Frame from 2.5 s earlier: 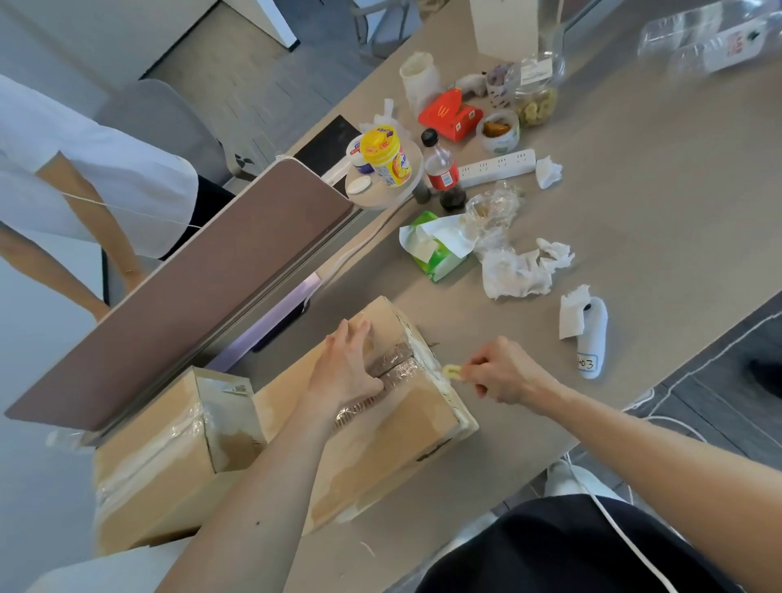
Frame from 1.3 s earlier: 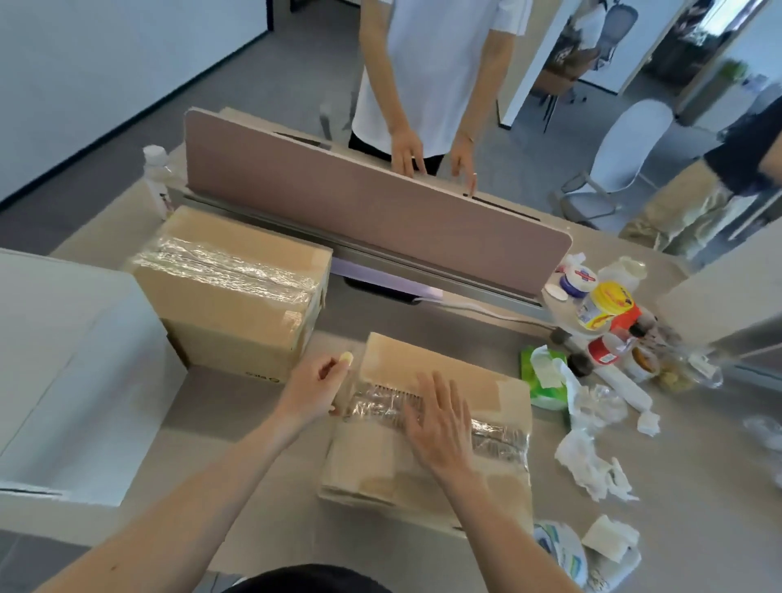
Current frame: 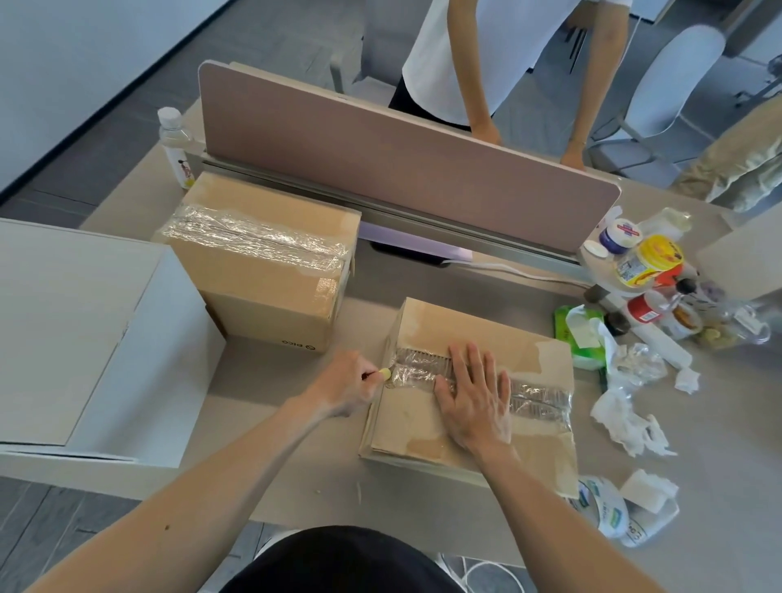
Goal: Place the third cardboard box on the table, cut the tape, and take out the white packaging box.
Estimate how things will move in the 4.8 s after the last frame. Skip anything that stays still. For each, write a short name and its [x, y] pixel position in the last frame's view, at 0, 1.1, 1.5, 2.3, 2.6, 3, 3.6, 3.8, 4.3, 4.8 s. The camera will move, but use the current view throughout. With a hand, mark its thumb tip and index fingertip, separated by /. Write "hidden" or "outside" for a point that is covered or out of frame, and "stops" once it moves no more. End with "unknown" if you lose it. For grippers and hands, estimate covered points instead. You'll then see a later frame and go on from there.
brown cardboard box with torn surface: [472, 397] [473, 397] [478, 402] [483, 406] [484, 406] [482, 408] [491, 413] [484, 426] [477, 444] [480, 426]
yellow utility knife: [382, 374] [297, 465] [291, 476] stops
left hand: [382, 371]/[358, 393] [295, 459]/[288, 469] [297, 465]/[279, 464] [446, 368]/[461, 319] [445, 369]/[458, 319] [443, 370]/[458, 321] [448, 359]/[466, 315] [463, 388]/[467, 326] [492, 320]/[473, 319] [474, 305]/[467, 263]
right hand: [441, 377]/[456, 342] [442, 375]/[454, 344] [442, 378]/[452, 349] [460, 415]/[477, 383] [472, 414]/[500, 390] [469, 423]/[503, 404] [496, 465]/[519, 466] [507, 477]/[506, 449] [484, 452]/[522, 417] [489, 438]/[524, 405]

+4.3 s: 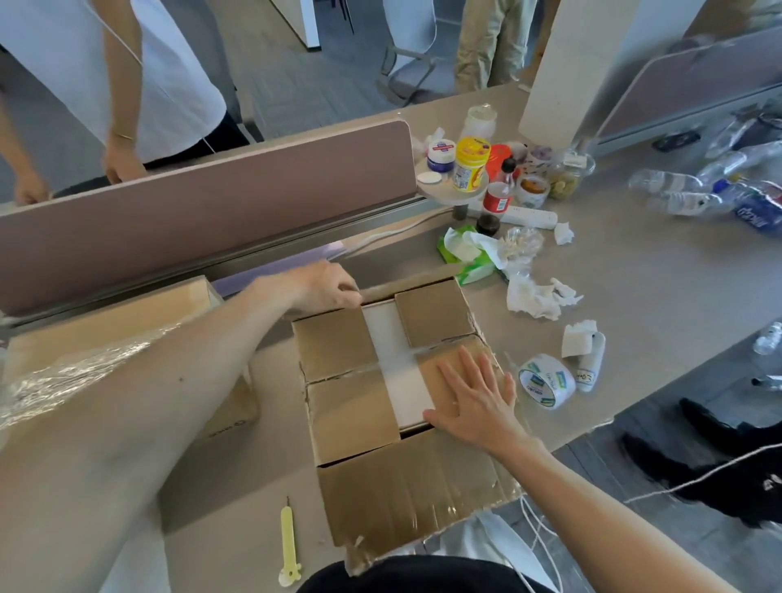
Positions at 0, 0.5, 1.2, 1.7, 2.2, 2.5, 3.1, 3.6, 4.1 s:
brown cardboard box with torn surface: [403, 410] [402, 394] [410, 396] [413, 409] [405, 403] [360, 324] stops
white packaging box: [397, 364] [397, 364] [397, 364] [397, 364] [397, 364] [407, 360] [430, 354] [434, 350] [435, 349]
left hand: [361, 298]/[351, 305] [349, 291]/[324, 259] [389, 369]/[372, 348] [329, 349]/[320, 340] [313, 382]/[306, 365] [315, 381]/[315, 373] [368, 373]/[333, 357] [384, 381]/[337, 368] [404, 380]/[347, 358]
right hand: [425, 407]/[440, 356] [421, 393]/[437, 345] [419, 354]/[410, 342] [445, 318]/[438, 302] [496, 334]/[487, 318] [489, 343]/[469, 324] [501, 324]/[484, 320] [485, 341]/[488, 330] [476, 352]/[473, 314]

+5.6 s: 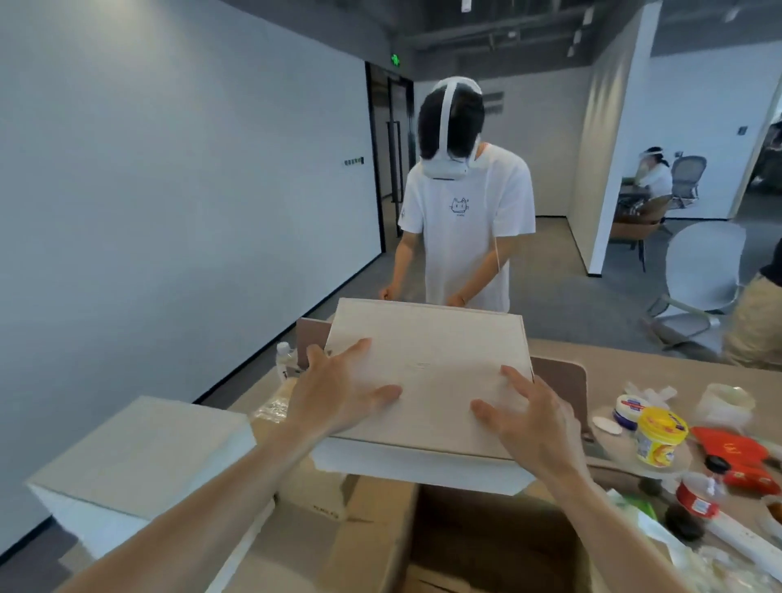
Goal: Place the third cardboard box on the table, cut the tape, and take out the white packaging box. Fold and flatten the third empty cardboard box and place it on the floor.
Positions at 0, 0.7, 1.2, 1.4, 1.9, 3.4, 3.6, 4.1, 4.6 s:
brown cardboard box with torn surface: [470, 538] [470, 538] [470, 538] [470, 538] [470, 538] outside stops
white packaging box: [425, 391] [130, 386] [79, 426] [69, 423] [82, 417] [220, 417] stops
left hand: [400, 386]/[366, 335] [102, 370]/[81, 332] [41, 405]/[65, 377] [43, 395]/[64, 369] [87, 378]/[95, 367] [382, 509]/[356, 492] [365, 494]/[345, 480] [403, 470]/[410, 476] [412, 571]/[397, 549]
right hand: [473, 398]/[502, 363] [166, 375]/[216, 339] [101, 412]/[144, 399] [85, 415]/[128, 408] [124, 401]/[153, 386] outside [658, 588]/[673, 587] [560, 537]/[559, 528] outside

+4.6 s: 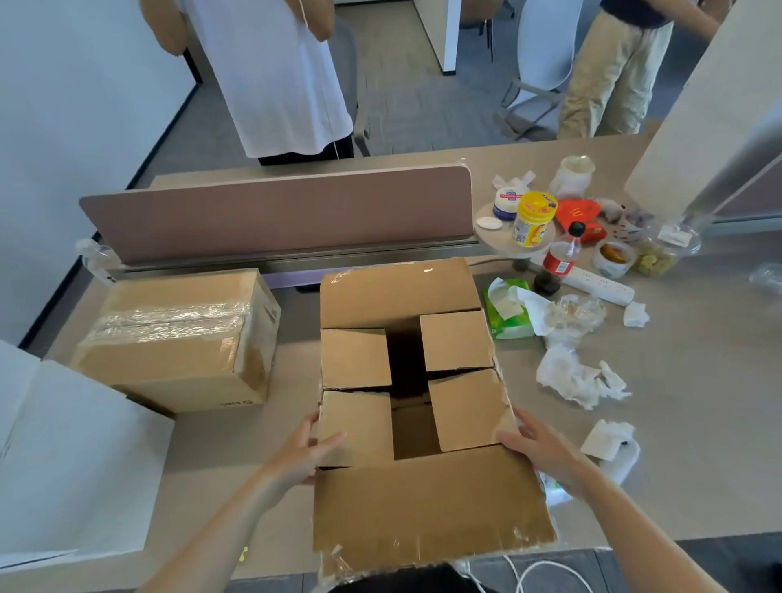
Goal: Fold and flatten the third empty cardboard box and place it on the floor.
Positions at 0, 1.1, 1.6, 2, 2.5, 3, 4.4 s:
brown cardboard box with torn surface: [418, 410] [388, 366] [392, 395] [390, 393] [393, 414] [387, 412] [383, 415]
yellow utility knife: [243, 554] [243, 554] [243, 554] [243, 554] [243, 554] [243, 554] [300, 407]
left hand: [349, 428]/[330, 413] [304, 341]/[290, 320] [308, 327]/[306, 338] [306, 339]/[300, 342] [315, 363]/[311, 367] [270, 411]/[271, 420] [303, 405]/[307, 404]
right hand: [494, 435]/[492, 411] [492, 267]/[480, 283] [445, 327]/[450, 334] [449, 335]/[450, 324] [453, 360]/[453, 358] [409, 375]/[410, 337] [300, 393]/[287, 409]

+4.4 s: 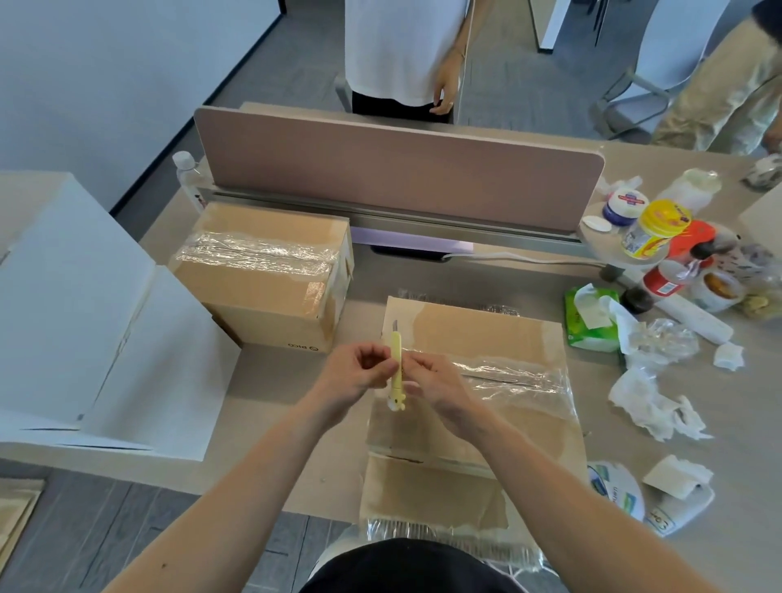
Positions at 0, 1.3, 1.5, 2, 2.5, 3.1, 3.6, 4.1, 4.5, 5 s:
yellow utility knife: [396, 369] [404, 363] [401, 361] [396, 364] [428, 372] [551, 388] [551, 388] [585, 399] [642, 416] [604, 392]
left hand: [394, 368]/[395, 367] [395, 391]/[396, 334] [399, 398]/[397, 334] [395, 396]/[395, 333] [392, 398]/[395, 336] [424, 391]/[427, 342] [529, 423]/[524, 340] [531, 426]/[525, 338] [534, 428]/[522, 337] [505, 398]/[531, 328]
right hand: [398, 355]/[381, 368] [410, 363]/[409, 365] [406, 360]/[405, 364] [406, 359]/[416, 369] [444, 364]/[444, 375] [561, 376]/[552, 388] [558, 382]/[550, 389] [590, 387]/[585, 395] [647, 410]/[656, 429] [601, 396]/[606, 416]

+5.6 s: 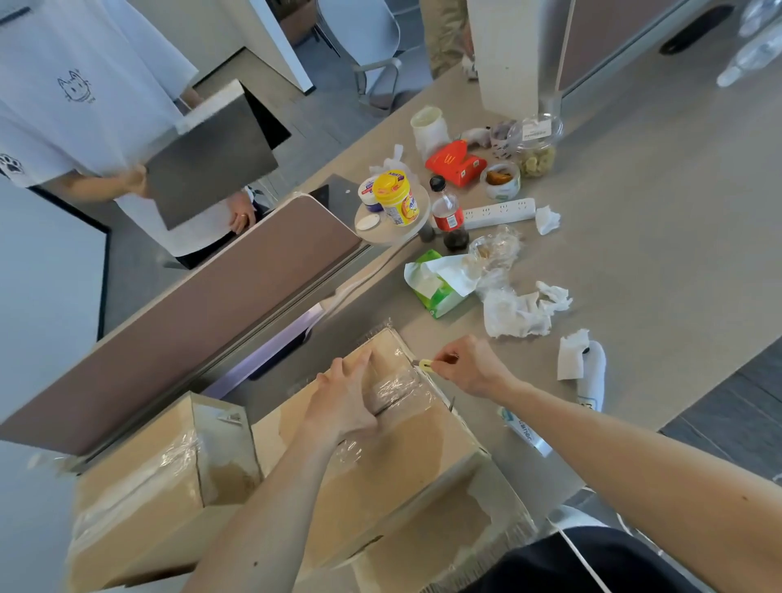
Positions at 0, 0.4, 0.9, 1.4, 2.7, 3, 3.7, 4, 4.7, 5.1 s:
brown cardboard box with torn surface: [376, 450] [373, 452] [372, 454] [370, 453] [358, 459] [358, 459] [348, 460] [353, 458] [361, 454] [362, 452]
yellow utility knife: [428, 364] [431, 380] [451, 408] [457, 405] [247, 474] [235, 503] [247, 506] [250, 506] [258, 516] [259, 533]
left hand: [371, 421]/[366, 349] [371, 421]/[366, 349] [372, 424]/[366, 352] [378, 425]/[364, 355] [247, 472]/[270, 471] [230, 490]/[238, 500] [245, 505]/[254, 533] [254, 502]/[244, 536] [262, 517]/[240, 550] [261, 538]/[241, 567]
right hand: [434, 361]/[437, 374] [445, 379]/[456, 391] [464, 408]/[468, 420] [474, 402]/[479, 415] [249, 464]/[261, 479] [275, 463]/[282, 455] [318, 563]/[294, 469] [343, 565]/[294, 479] [345, 561]/[303, 476] [348, 557]/[303, 475]

